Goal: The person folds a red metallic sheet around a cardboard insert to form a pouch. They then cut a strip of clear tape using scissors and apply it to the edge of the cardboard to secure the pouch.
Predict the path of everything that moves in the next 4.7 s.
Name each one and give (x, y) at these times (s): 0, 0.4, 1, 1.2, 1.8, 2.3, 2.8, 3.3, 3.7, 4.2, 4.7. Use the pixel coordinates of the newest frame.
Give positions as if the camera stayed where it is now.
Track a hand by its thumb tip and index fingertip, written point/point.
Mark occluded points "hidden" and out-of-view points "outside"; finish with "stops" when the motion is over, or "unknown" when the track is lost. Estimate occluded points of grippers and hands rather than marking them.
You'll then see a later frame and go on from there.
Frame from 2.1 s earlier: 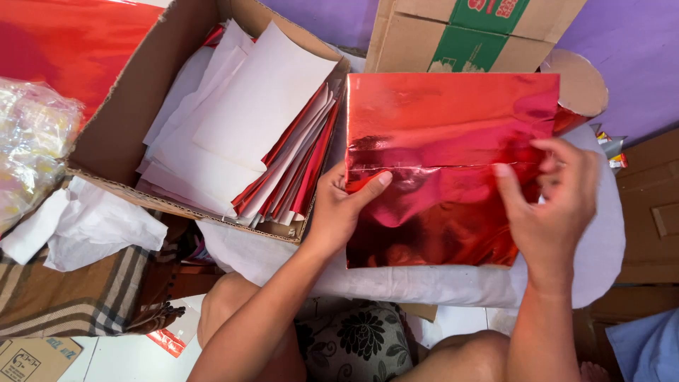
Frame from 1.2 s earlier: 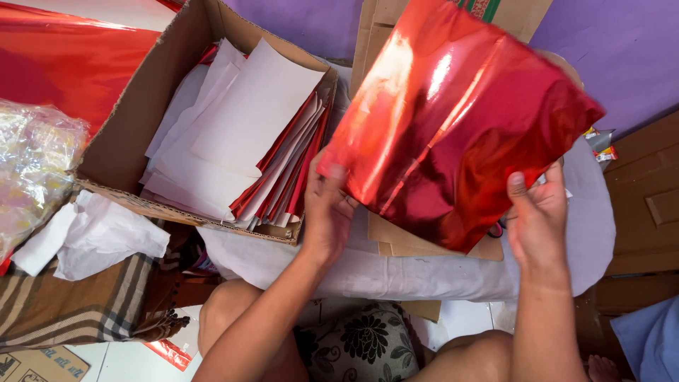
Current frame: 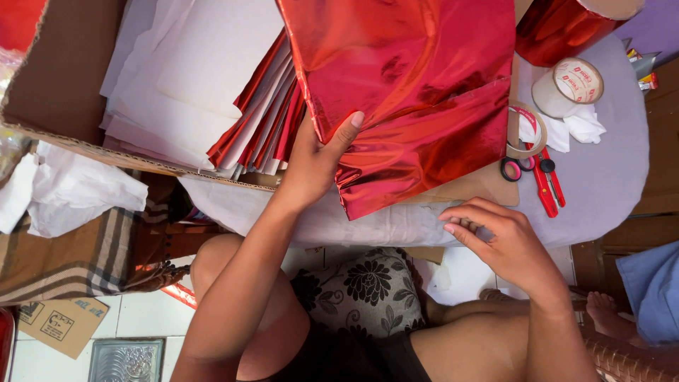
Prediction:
red metallic pouch with cardboard backing: (403, 90) (406, 94) (406, 89) (403, 87) (398, 88) (387, 66) (422, 63) (433, 61) (433, 61) (430, 59) (447, 55)
left hand: (356, 115)/(357, 91) (359, 116)/(356, 92) (358, 115)/(361, 93) (354, 115)/(357, 88) (349, 116)/(361, 100) (347, 107)/(354, 81) (380, 136)/(380, 105) (389, 153)/(399, 129) (389, 154)/(393, 129) (389, 155)/(396, 133) (392, 156)/(402, 137)
right hand: (449, 228)/(443, 222) (444, 247)/(439, 227) (379, 241)/(378, 238) (359, 230)/(359, 219) (355, 227)/(355, 227) (358, 260)/(361, 264) (444, 189)/(451, 184) (409, 161)/(422, 154) (400, 164)/(411, 160) (394, 162)/(408, 159) (403, 147)/(411, 151)

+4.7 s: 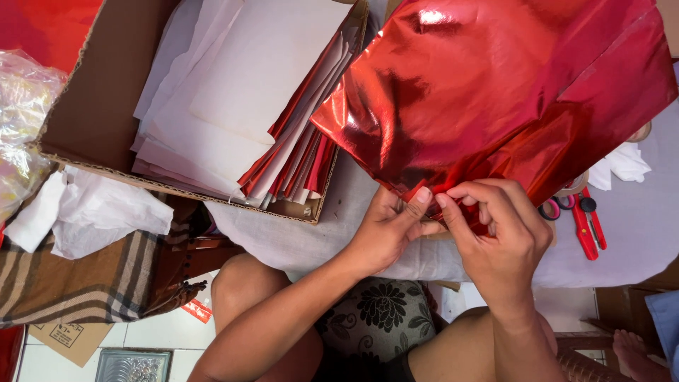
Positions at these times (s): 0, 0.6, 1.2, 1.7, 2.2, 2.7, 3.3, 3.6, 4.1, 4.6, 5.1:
red metallic pouch with cardboard backing: (496, 95) (444, 100) (459, 115) (457, 113) (461, 110) (486, 120) (486, 116) (480, 115) (484, 119) (434, 116) (453, 125)
left hand: (427, 193)/(438, 172) (418, 185)/(407, 169) (429, 184)/(412, 158) (428, 181)/(415, 157) (430, 184)/(421, 160) (441, 212)/(444, 197) (446, 210)/(455, 191) (445, 212)/(452, 196) (453, 220)/(457, 200) (426, 193)/(406, 159) (434, 187)/(426, 166)
right hand: (444, 188)/(453, 193) (460, 220)/(460, 224) (448, 272)/(443, 260) (403, 268)/(405, 261) (412, 287)/(412, 286) (492, 229)/(495, 225) (466, 210)/(477, 207) (459, 207)/(475, 205) (463, 206)/(516, 193) (484, 236)/(483, 240) (460, 273)/(463, 266)

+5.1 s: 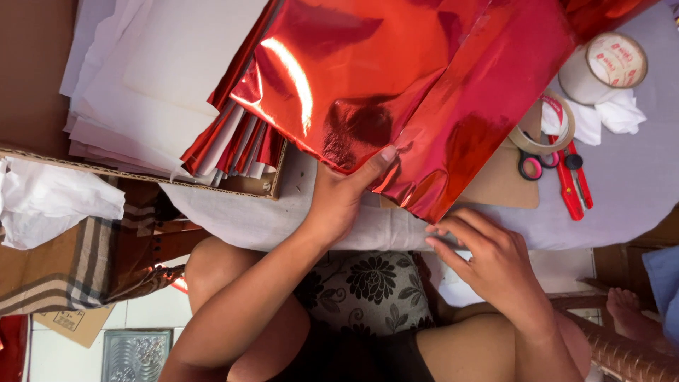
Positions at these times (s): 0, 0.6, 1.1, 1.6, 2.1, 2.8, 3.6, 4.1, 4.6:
red metallic pouch with cardboard backing: (408, 76) (421, 72) (461, 90) (452, 87) (449, 89) (370, 76) (393, 93) (401, 92) (476, 126)
left hand: (391, 150)/(384, 127) (400, 156)/(395, 130) (421, 195)/(425, 163) (418, 189)/(428, 162) (419, 191)/(428, 164) (367, 146)/(352, 112) (380, 154)/(365, 120) (388, 157)/(374, 126) (422, 213)/(424, 177)
right hand: (431, 241)/(434, 234) (489, 263)/(489, 269) (468, 178)/(479, 171) (450, 166)/(469, 160) (446, 162)/(471, 153) (449, 226)/(449, 222) (450, 240)/(450, 240) (475, 287)/(475, 290) (507, 226)/(523, 217)

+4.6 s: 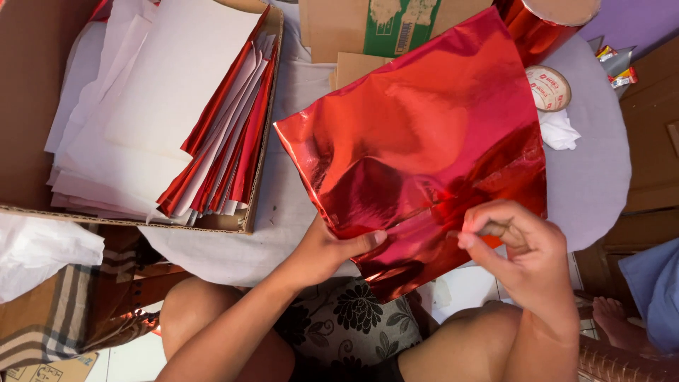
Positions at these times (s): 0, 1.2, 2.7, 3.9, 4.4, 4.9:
red metallic pouch with cardboard backing: (422, 154) (409, 162) (356, 134) (340, 130) (401, 148) (408, 149)
left hand: (383, 235)/(384, 202) (378, 245)/(379, 236) (338, 206)/(331, 175) (335, 192)/(328, 167) (368, 230)/(367, 193) (375, 236)/(376, 207)
right hand: (462, 241)/(472, 231) (439, 204)/(479, 186) (428, 197)/(428, 178) (397, 289)/(399, 293) (473, 219)/(484, 215) (459, 217)/(473, 208)

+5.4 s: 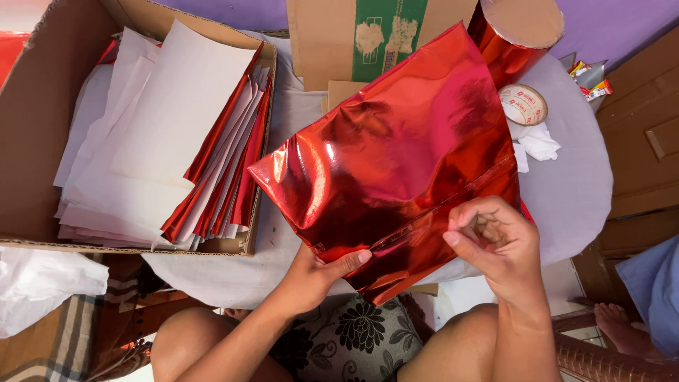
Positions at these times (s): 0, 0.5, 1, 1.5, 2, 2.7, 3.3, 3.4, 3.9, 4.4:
red metallic pouch with cardboard backing: (395, 170) (392, 172) (395, 175) (404, 189) (401, 207) (416, 141) (388, 134) (389, 131) (410, 179) (388, 168)
left hand: (367, 255)/(368, 233) (368, 257)/(367, 233) (367, 261)/(372, 234) (362, 263)/(365, 228) (328, 232)/(319, 188) (313, 208)/(298, 168) (322, 168)/(310, 147) (334, 172)/(313, 143) (311, 205)/(309, 174) (294, 208)/(290, 188)
right hand: (448, 236)/(462, 226) (444, 208)/(457, 209) (448, 200)/(494, 180) (446, 217)/(530, 158) (477, 216)/(470, 200) (475, 183)/(482, 158) (489, 179)/(483, 149) (500, 172)/(498, 148) (505, 173)/(514, 154) (479, 212)/(471, 182)

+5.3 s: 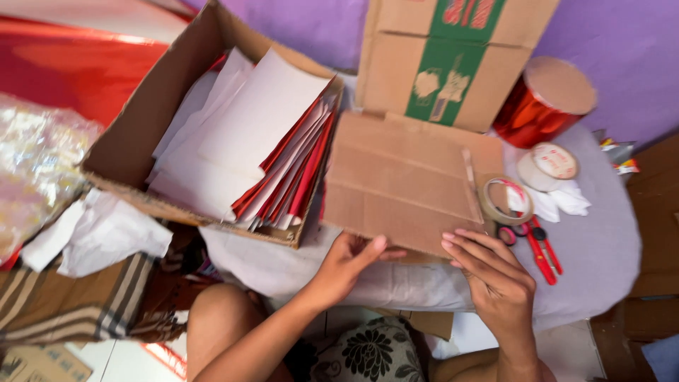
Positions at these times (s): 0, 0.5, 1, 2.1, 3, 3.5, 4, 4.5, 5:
red metallic pouch with cardboard backing: (403, 186) (404, 176) (404, 205) (407, 195) (410, 205) (410, 205) (410, 205) (402, 200) (498, 107)
narrow roll of clear tape: (505, 198) (505, 198) (505, 198) (524, 201) (468, 210) (416, 215) (377, 189) (385, 205) (378, 210)
left hand: (388, 240)/(405, 251) (385, 242)/(374, 248) (358, 239)/(325, 186) (338, 230)/(382, 215) (438, 249)/(442, 220) (399, 243)/(403, 238) (349, 214)/(355, 208) (363, 224)/(366, 220) (355, 238)/(358, 232)
right hand: (466, 251)/(444, 243) (429, 251)/(427, 232) (495, 241)/(463, 244) (533, 219)/(532, 205) (483, 243)/(471, 237) (499, 240)/(482, 217) (453, 254)/(457, 219) (461, 261)/(436, 228) (556, 157)/(555, 193)

